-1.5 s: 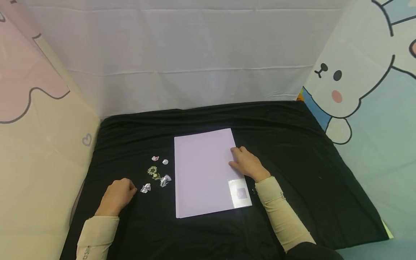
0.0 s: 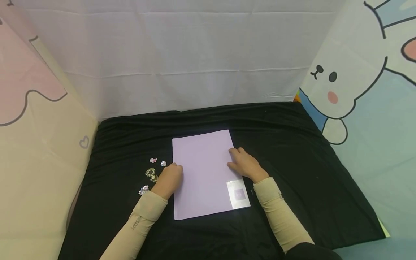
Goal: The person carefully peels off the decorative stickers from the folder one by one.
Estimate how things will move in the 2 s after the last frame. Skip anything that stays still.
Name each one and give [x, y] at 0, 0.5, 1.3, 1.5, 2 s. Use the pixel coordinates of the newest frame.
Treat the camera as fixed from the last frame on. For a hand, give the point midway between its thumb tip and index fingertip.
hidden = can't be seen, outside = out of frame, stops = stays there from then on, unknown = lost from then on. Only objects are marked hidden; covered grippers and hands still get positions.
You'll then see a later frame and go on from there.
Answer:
lavender folder: [206, 175] [206, 174] [206, 166] [208, 161] [212, 155]
left hand: [177, 173] [176, 174] [176, 174] [177, 164] [209, 157]
right hand: [229, 157] [228, 155] [223, 140] [222, 135] [216, 127]

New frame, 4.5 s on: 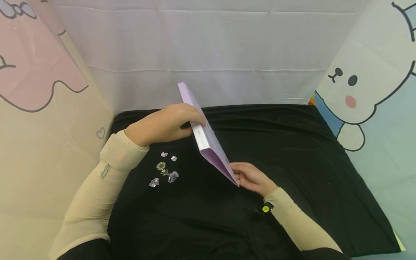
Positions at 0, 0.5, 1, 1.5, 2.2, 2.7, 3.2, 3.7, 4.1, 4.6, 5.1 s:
lavender folder: [207, 137] [221, 142] [222, 154] [221, 160] stops
pink and white cartoon sticker: hidden [209, 162] [209, 162] [209, 162] [209, 162] [209, 162] [212, 161] [251, 153] [269, 151] stops
left hand: [198, 129] [193, 149] [197, 163] [197, 169] [200, 170] stops
right hand: [228, 166] [254, 156] [254, 164] [253, 173] [227, 162] [212, 163] [217, 160] [253, 152] [274, 152] [271, 150] [249, 146]

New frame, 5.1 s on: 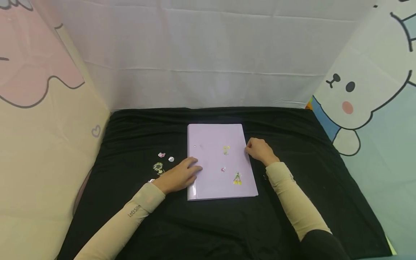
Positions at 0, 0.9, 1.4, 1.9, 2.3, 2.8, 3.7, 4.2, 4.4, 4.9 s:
pale green flower sticker: [227, 150] [227, 150] [226, 151] [226, 151] [226, 152] [233, 149] [257, 147] stops
right hand: [247, 148] [229, 148] [229, 148] [228, 150] [229, 149] [237, 147] [262, 146] [262, 145] [260, 146] [245, 150]

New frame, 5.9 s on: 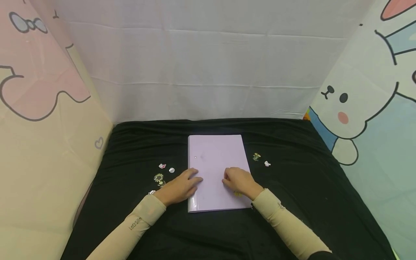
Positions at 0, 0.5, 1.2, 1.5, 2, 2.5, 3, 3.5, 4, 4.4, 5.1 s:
small round pink sticker: [224, 181] [223, 181] [252, 172] [261, 173] stops
right hand: [224, 180] [224, 180] [254, 172] [270, 173] [273, 174] [272, 173] [258, 171] [242, 182] stops

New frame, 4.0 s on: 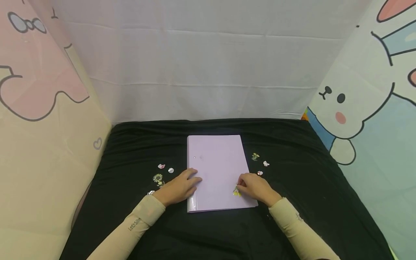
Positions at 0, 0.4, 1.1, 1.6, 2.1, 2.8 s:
yellow tulip sticker: [237, 191] [237, 191] [236, 191] [236, 192] [243, 190] [267, 178]
right hand: [238, 187] [238, 185] [240, 185] [240, 186] [246, 183] [270, 181]

